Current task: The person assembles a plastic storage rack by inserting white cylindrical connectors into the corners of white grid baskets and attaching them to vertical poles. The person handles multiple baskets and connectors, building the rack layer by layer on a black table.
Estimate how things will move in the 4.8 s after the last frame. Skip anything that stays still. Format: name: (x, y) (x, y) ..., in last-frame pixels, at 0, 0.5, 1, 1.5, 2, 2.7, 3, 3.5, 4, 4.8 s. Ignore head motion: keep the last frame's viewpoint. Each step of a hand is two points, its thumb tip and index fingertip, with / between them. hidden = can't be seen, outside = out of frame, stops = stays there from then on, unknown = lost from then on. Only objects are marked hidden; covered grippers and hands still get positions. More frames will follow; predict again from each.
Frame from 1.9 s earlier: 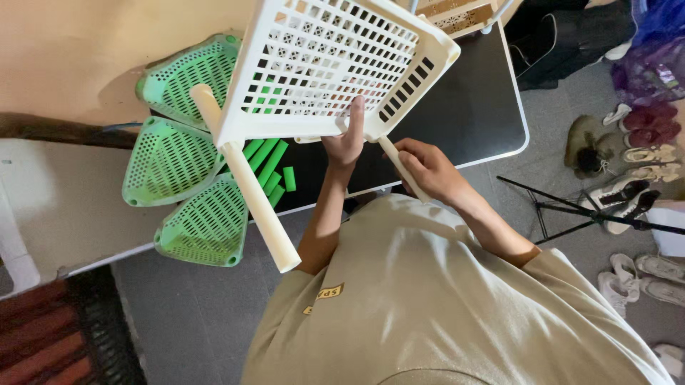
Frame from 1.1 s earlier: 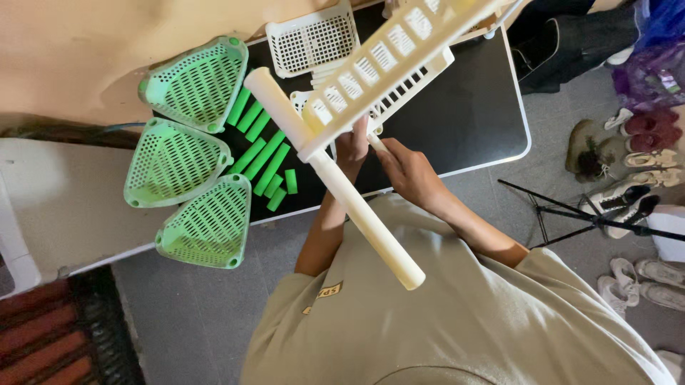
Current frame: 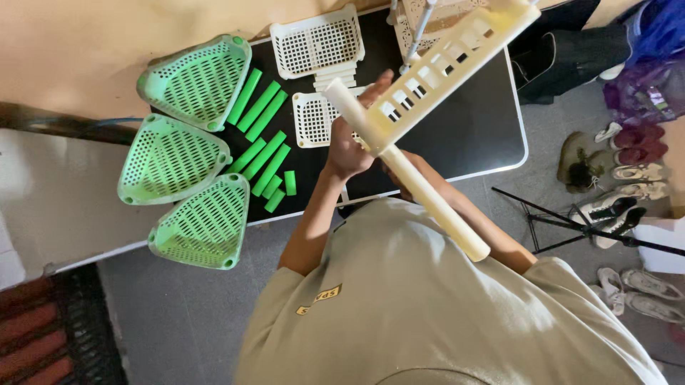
white grid basket with corner posts: (428, 80) (412, 88) (397, 112) (389, 122) (368, 112) (228, 166) (232, 157) (299, 128) (354, 94) (362, 57)
white plastic tube: hidden hidden hidden hidden hidden (353, 148) (345, 157) (401, 88) (468, 62) (479, 61)
left hand: (390, 128)/(382, 95) (365, 128)/(368, 103) (382, 140)/(383, 98) (363, 145)/(373, 105) (344, 137)/(341, 104) (196, 189)/(183, 178) (203, 182)/(189, 171) (251, 156)/(236, 143) (298, 178)/(296, 157) (309, 76)/(305, 60)
right hand: (387, 171)/(383, 173) (481, 139)/(433, 142) (402, 179)/(402, 180) (386, 170)/(387, 192) (383, 133)/(360, 168) (352, 165)/(340, 152) (346, 159)/(344, 152) (379, 95)/(383, 73) (435, 63)/(438, 42) (511, 43)/(470, 47)

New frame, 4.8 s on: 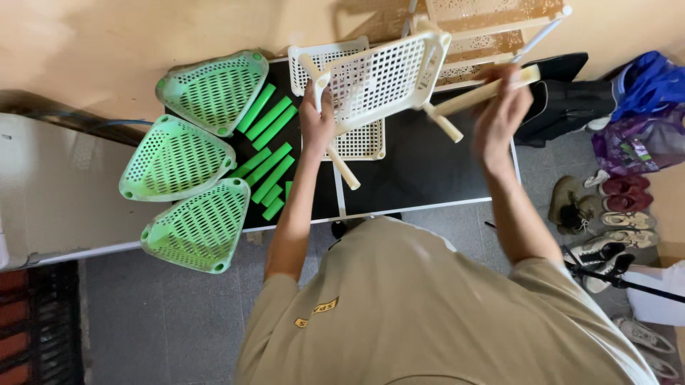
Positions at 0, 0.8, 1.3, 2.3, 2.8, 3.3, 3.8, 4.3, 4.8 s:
white grid basket with corner posts: (377, 80) (356, 77) (364, 91) (359, 113) (347, 86) (351, 118) (274, 118) (234, 163) (247, 171)
white plastic tube: (484, 92) (377, 144) (369, 149) (367, 136) (358, 166) (348, 185) (234, 174) (160, 239) (161, 237)
left hand: (326, 92)/(324, 77) (323, 120)/(322, 102) (326, 129)/(329, 107) (325, 136)/(332, 111) (336, 150)/(336, 95) (335, 169)/(339, 122) (235, 154)/(222, 136) (199, 218)/(196, 200) (204, 218)/(206, 201)
right hand: (513, 78)/(477, 79) (384, 160)/(384, 141) (373, 166)/(376, 152) (374, 153)/(380, 165) (363, 182)/(371, 180) (360, 193)/(368, 215) (409, 139)/(379, 165) (367, 144)/(383, 141) (397, 157)/(401, 155)

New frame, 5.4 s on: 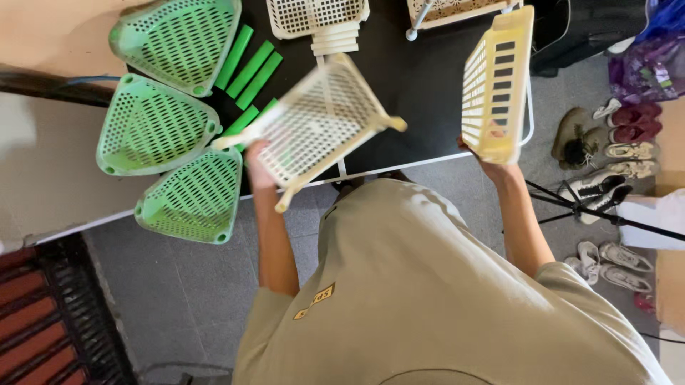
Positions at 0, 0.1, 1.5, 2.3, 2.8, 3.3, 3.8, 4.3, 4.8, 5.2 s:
white grid basket with corner posts: (316, 123) (337, 122) (387, 100) stops
white grid basket: (497, 86) (503, 89) (462, 80) (493, 61) stops
white grid basket: (318, 13) (318, 13) (318, 13) (318, 13) (318, 13) (318, 13) (318, 13) (318, 13) (318, 13) outside
white plastic tube: (229, 141) (263, 122) (346, 92) (346, 92) (346, 92) (346, 92) (346, 92) hidden hidden hidden
white plastic tube: (336, 49) (336, 49) (336, 49) (336, 49) (336, 49) (336, 49) (354, 43) outside (437, 31) (467, 59)
white plastic tube: (335, 43) (335, 43) (335, 43) (335, 43) (335, 43) (335, 43) (354, 38) outside (443, 23) (470, 54)
white plastic tube: (336, 36) (336, 36) (336, 36) (336, 36) (336, 36) (336, 36) (356, 38) outside (450, 37) (471, 70)
white plastic tube: (337, 30) (337, 30) (337, 30) (337, 30) (337, 30) (337, 30) (356, 36) (393, 1) (445, 35) (469, 65)
left hand: (267, 140)/(279, 129) (289, 132)/(301, 124) (347, 103)/(350, 90) (343, 53)/(347, 36) (348, 49)/(354, 23) (351, 58)/(356, 29) (352, 56)/(354, 43) (404, 19)/(410, 14) (400, 36)/(402, 29) (346, 20)/(348, 12)
right hand: (480, 125)/(471, 123) (490, 124)/(481, 120) (519, 97)/(514, 95) (527, 91)/(531, 89) (531, 92)/(538, 97) (530, 79)/(535, 79) (513, 66)/(516, 63) (402, 60)/(402, 42) (435, 71)/(436, 72) (461, 86)/(473, 77)

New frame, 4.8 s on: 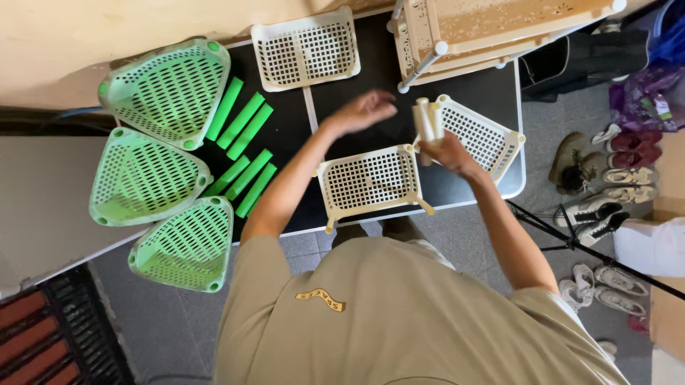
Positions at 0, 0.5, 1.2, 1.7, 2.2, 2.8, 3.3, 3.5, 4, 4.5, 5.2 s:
white grid basket: (306, 51) (309, 52) (312, 97) (371, 273) (368, 304) (368, 336) (371, 329) (334, 224) (320, 128) (312, 192) (352, 261)
white plastic tube: (421, 125) (455, 137) (458, 137) (437, 277) (417, 348) (377, 353) (361, 353) (347, 276) (353, 205) (349, 273) (364, 320)
white plastic tube: (426, 120) (457, 135) (445, 151) (445, 151) (445, 151) (445, 151) (445, 151) (445, 151) (445, 151) (451, 134) (393, 240)
white plastic tube: (436, 121) (460, 138) hidden hidden hidden (465, 217) stops
white plastic tube: (430, 119) (459, 133) hidden hidden hidden (496, 284) stops
left hand: (385, 112)/(388, 100) (333, 80)/(334, 72) (317, 77)/(304, 70) (356, 184)/(333, 164) (370, 202)/(357, 178) (336, 218)/(350, 175) (328, 210)/(340, 146) (338, 157)/(334, 129) (329, 125)/(319, 114) (320, 165)/(294, 130) (351, 209)/(347, 175)
right hand: (422, 146)/(425, 143) (451, 149)/(463, 140) (452, 127)/(465, 120) (452, 217)/(441, 197) (419, 247)/(419, 225) (385, 257)/(385, 236) (372, 261)/(367, 237) (354, 224)/(348, 202) (448, 135)/(459, 126) (449, 146)/(453, 140) (405, 243)/(403, 220)

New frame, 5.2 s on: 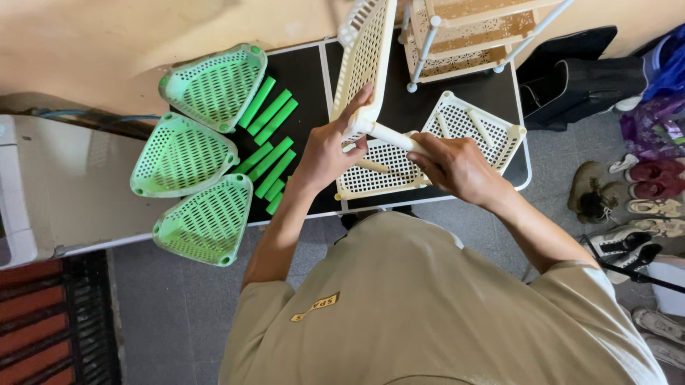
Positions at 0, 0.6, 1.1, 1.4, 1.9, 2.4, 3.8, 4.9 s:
white grid basket: (364, 66) (354, 89) (332, 76) (307, 59) (307, 46) (363, 48) (365, 81) (296, 103)
white plastic tube: (372, 166) (386, 135) (396, 114) (364, 79) (356, 84) hidden hidden (328, 105)
white plastic tube: (399, 140) (366, 180) (363, 163) (356, 142) (347, 147) (364, 157) (358, 158) (346, 186)
white plastic tube: (444, 127) (444, 127) (444, 127) (443, 127) (451, 118) (409, 106) (410, 139) (324, 40)
white plastic tube: (481, 129) (481, 129) (481, 129) (481, 129) (481, 129) (481, 129) (481, 129) (460, 124)
left hand: (365, 143)/(363, 87) (294, 116)/(318, 68) (329, 76)/(321, 57) (317, 82)/(309, 68) (320, 84)/(308, 67) (359, 94)/(330, 55) (360, 132)/(358, 92) (310, 141)/(307, 122)
right hand: (411, 158)/(409, 140) (392, 191)/(388, 169) (378, 175)/(378, 160) (432, 113)/(431, 113) (442, 122)/(449, 118) (417, 123)/(418, 103) (415, 157)/(406, 158) (452, 131)/(457, 128)

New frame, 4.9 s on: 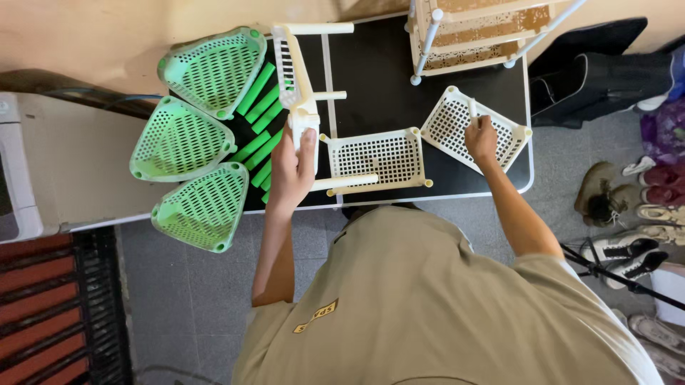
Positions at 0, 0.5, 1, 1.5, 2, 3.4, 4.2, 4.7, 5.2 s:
white grid basket: (475, 132) (475, 132) (475, 132) (475, 132) (475, 132) (503, 102) (293, 161) (415, 137) (496, 129)
white grid basket: (296, 91) (341, 79) (356, 70) (347, 69) (304, 38) (353, 62) (353, 62) (370, 62) (380, 54)
white plastic tube: (330, 95) (375, 84) (392, 84) (378, 84) hidden hidden hidden hidden hidden
white plastic tube: (345, 182) (371, 190) (374, 188) (367, 181) (334, 123) hidden hidden hidden hidden
white plastic tube: (321, 29) (382, 12) (406, 12) (394, 15) outside hidden hidden hidden hidden
white plastic tube: (474, 114) (398, 141) (395, 135) (397, 127) (369, 68) hidden hidden hidden hidden
left hand: (309, 133)/(307, 112) (357, 146)/(350, 121) (366, 143)/(361, 120) (352, 132)/(350, 110) (339, 74)/(335, 44) (368, 86)/(368, 75) (331, 122)/(345, 121) (396, 101)/(392, 81) (406, 100)/(403, 84)
right hand: (466, 121)/(471, 117) (408, 155)/(403, 137) (406, 150)/(405, 138) (445, 102)/(420, 109) (520, 140)/(535, 140) (542, 139)/(541, 142) (446, 135)/(449, 138) (547, 170)/(541, 167) (575, 188)/(573, 179)

